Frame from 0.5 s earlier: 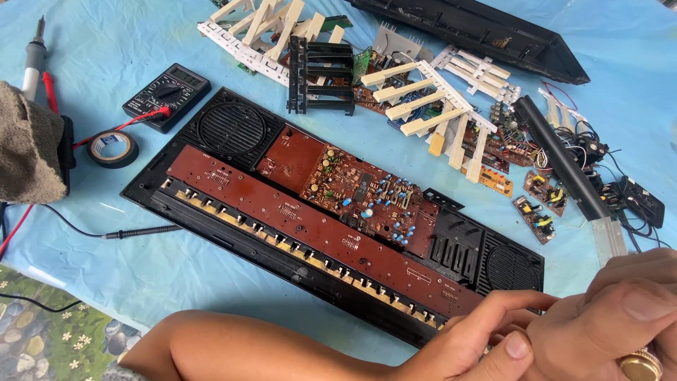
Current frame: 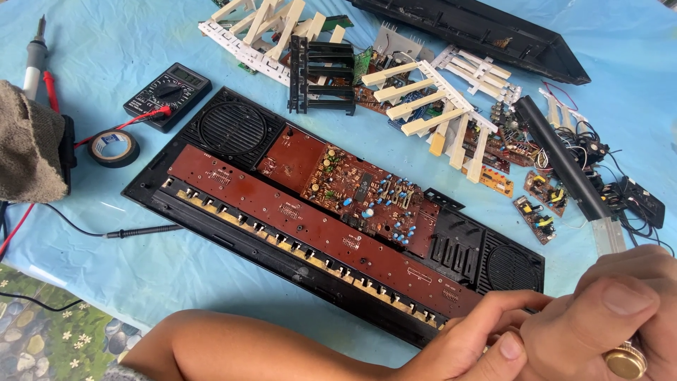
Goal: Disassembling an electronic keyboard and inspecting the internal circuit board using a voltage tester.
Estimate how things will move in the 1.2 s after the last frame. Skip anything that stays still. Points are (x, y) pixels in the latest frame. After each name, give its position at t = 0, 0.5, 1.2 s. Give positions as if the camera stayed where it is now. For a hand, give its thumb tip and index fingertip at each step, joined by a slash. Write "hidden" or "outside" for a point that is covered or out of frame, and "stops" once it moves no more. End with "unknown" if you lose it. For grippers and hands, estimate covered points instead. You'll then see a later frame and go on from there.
right hand: (611, 262)/(594, 331) (595, 278)/(604, 347) (592, 276)/(610, 330)

